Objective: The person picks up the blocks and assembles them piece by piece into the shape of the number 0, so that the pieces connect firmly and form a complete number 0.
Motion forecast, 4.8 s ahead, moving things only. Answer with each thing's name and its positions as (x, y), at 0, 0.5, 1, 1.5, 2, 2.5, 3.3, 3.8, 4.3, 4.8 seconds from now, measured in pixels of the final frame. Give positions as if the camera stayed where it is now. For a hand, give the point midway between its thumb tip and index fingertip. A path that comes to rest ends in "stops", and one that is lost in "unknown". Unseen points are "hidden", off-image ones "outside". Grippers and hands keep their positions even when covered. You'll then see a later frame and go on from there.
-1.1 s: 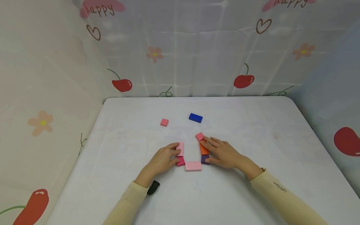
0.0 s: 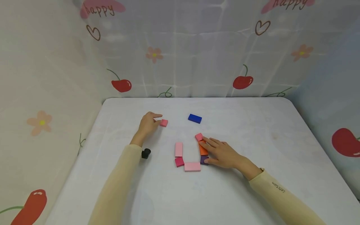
small pink square block: (164, 123) (168, 125) (177, 133) (182, 137) stops
left hand: (163, 119) (169, 122) (179, 130) (184, 134) (184, 134) (183, 135) (184, 136) (184, 126) (192, 110) (194, 116)

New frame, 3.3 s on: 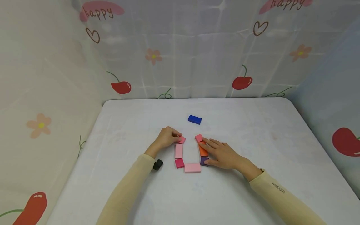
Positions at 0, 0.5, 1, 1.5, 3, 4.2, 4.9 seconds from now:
blue rectangular block: (195, 119) (195, 119) (195, 119) (196, 120) (190, 130) (191, 134) (191, 134)
left hand: (183, 137) (183, 127) (191, 111) (194, 117) (189, 129) (189, 133) (189, 134)

